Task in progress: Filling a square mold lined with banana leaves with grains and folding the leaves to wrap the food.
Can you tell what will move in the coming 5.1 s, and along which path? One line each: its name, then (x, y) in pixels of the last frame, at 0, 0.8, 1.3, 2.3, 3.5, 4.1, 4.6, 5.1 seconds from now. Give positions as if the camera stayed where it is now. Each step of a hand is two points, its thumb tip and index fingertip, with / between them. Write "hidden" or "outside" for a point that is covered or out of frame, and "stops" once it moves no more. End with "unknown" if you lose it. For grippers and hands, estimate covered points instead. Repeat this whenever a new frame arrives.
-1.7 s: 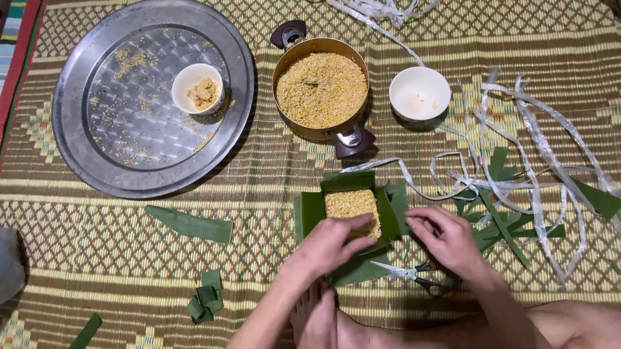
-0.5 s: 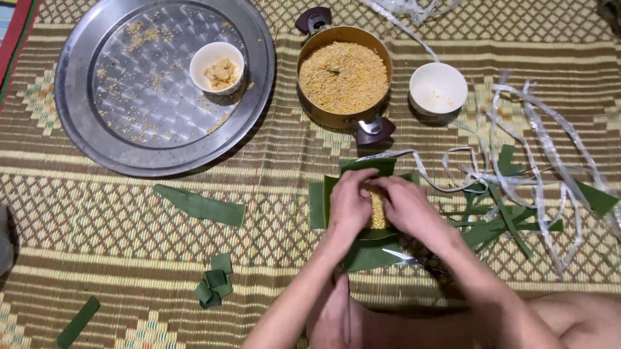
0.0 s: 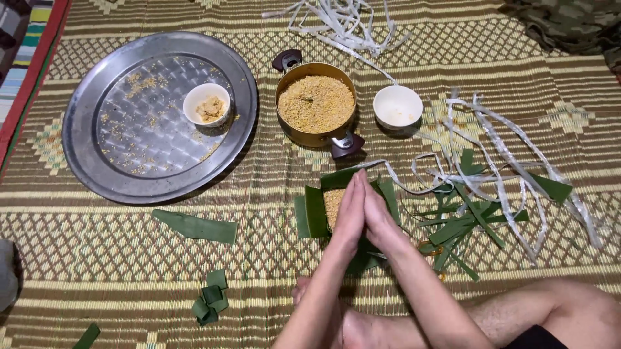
left hand: (366, 179)/(360, 168) (349, 205)/(336, 186) (317, 213)/(304, 207) (334, 247)/(319, 213) (334, 239)/(313, 211) (337, 222)/(331, 221) (345, 227)/(335, 225) (349, 230)/(336, 225)
right hand: (364, 175)/(358, 178) (353, 213)/(350, 212) (341, 207)/(346, 214) (337, 230)/(343, 213) (348, 215)/(341, 203) (406, 223)/(398, 208) (425, 234)/(388, 221) (419, 232)/(390, 222)

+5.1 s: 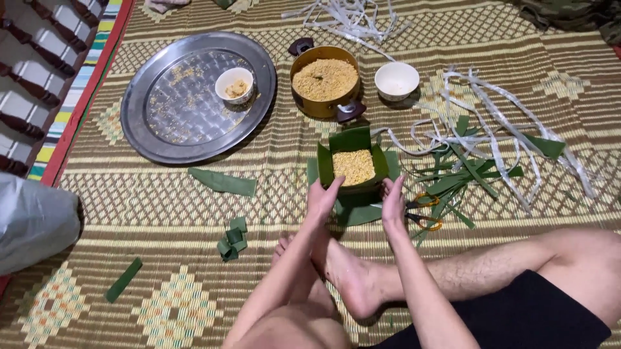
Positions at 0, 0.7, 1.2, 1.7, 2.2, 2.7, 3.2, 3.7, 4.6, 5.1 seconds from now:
square mold lined with banana leaves: (352, 167) (344, 170) (357, 172) (353, 203) (355, 251) (349, 248) (352, 251) stops
orange-handled scissors: (410, 212) (410, 212) (410, 212) (411, 234) (416, 267) (416, 260) stops
left hand: (347, 178)/(337, 180) (333, 196)/(321, 196) (348, 177)/(337, 181) (347, 217)/(331, 216) (348, 274)/(329, 247) (342, 278)/(324, 246) (338, 279)/(320, 252) (342, 294)/(318, 248) (350, 301)/(323, 251) (339, 303)/(319, 247)
right hand: (405, 173)/(385, 177) (393, 180)/(381, 186) (398, 179)/(388, 186) (396, 213)/(385, 217) (401, 258)/(386, 259) (408, 255)/(389, 255) (407, 263)/(391, 255) (403, 267)/(391, 259) (409, 268)/(393, 247) (411, 267)/(398, 248)

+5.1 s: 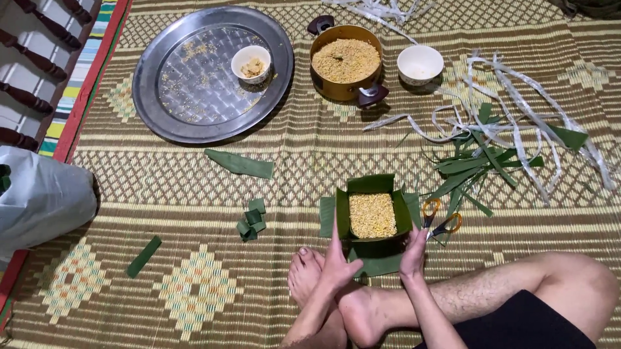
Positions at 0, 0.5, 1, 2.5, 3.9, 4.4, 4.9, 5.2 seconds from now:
left hand: (357, 263)/(339, 212) (381, 260)/(357, 204) (356, 224)/(366, 204) (363, 223)/(359, 203) (357, 212)/(362, 198) (360, 217)/(361, 199) (341, 229)/(355, 216) (361, 241)/(366, 220)
right hand: (427, 231)/(412, 216) (430, 230)/(411, 217) (444, 213)/(412, 199) (366, 206)/(373, 214) (392, 191)/(382, 192) (378, 216)/(372, 201) (376, 220)/(372, 202) (376, 221)/(371, 203)

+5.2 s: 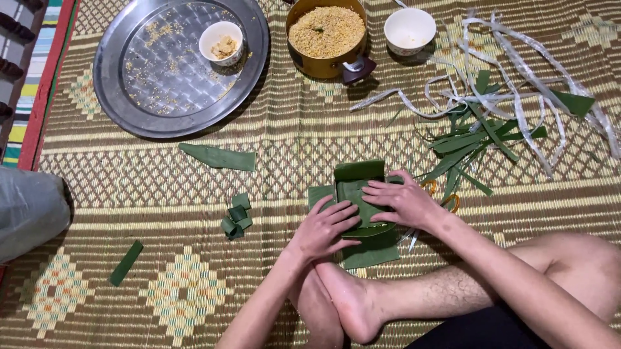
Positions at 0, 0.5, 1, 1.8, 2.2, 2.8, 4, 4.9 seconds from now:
left hand: (355, 241)/(359, 219) (358, 221)/(354, 219) (354, 218)/(351, 207) (352, 217)/(355, 211) (353, 217)/(355, 212) (354, 218)/(357, 214) (400, 253)/(375, 212) (401, 252)/(373, 215)
right hand: (370, 219)/(364, 199) (386, 215)/(365, 198) (392, 207)/(365, 195) (397, 196)/(383, 186) (380, 248)/(369, 224) (379, 252)/(366, 220) (397, 222)/(378, 206) (370, 202)/(354, 191)

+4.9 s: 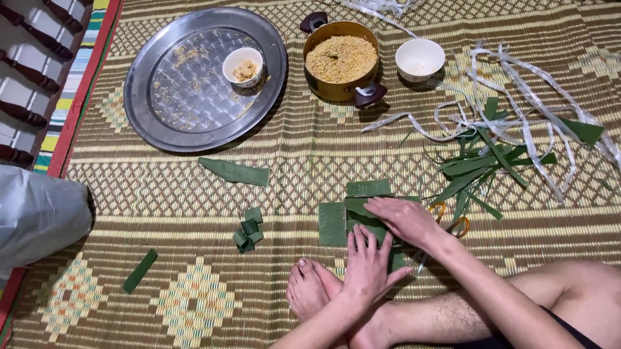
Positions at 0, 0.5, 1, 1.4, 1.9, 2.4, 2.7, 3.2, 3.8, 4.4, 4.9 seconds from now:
left hand: (412, 269)/(384, 231) (411, 267)/(381, 233) (384, 278)/(370, 236) (372, 255)/(362, 222) (361, 227)/(364, 207) (362, 226)/(359, 199) (367, 226)/(361, 197) (387, 231)/(367, 190) (369, 221)/(369, 194) (367, 219)/(366, 192) (372, 230)/(362, 198)
right hand: (382, 218)/(366, 207) (384, 234)/(366, 215) (383, 243)/(368, 218) (383, 260)/(367, 219) (383, 260)/(367, 221) (383, 259)/(366, 222) (386, 254)/(367, 220) (384, 241)/(368, 215) (382, 236)/(369, 212) (370, 218)/(374, 191) (378, 224)/(373, 193)

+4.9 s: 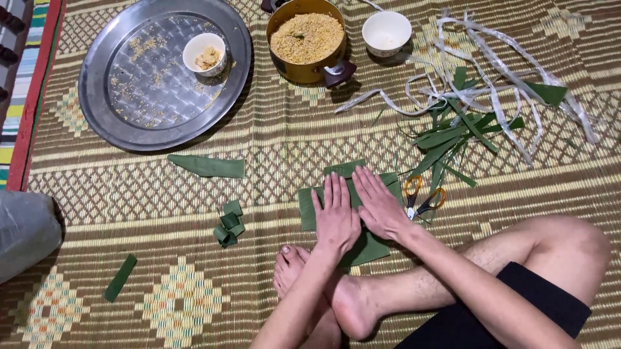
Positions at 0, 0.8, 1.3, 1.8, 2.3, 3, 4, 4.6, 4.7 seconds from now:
square mold lined with banana leaves: (350, 204) (350, 203) (350, 202) (350, 203) (353, 215) (357, 206) (359, 205) (365, 205) (366, 205)
left hand: (355, 212)/(342, 181) (360, 214)/(338, 181) (359, 217)/(335, 182) (361, 220)/(337, 183) (329, 209)/(304, 201) (340, 205)/(328, 194) (352, 195)/(331, 199) (358, 188)/(333, 196) (355, 191)/(340, 197)
right hand: (361, 206)/(354, 175) (358, 199)/(374, 185) (343, 192)/(355, 190) (339, 195)/(348, 193) (354, 207)/(356, 206) (355, 195)/(369, 192) (377, 171)/(405, 173) (368, 200)/(367, 198) (353, 196)/(372, 195)

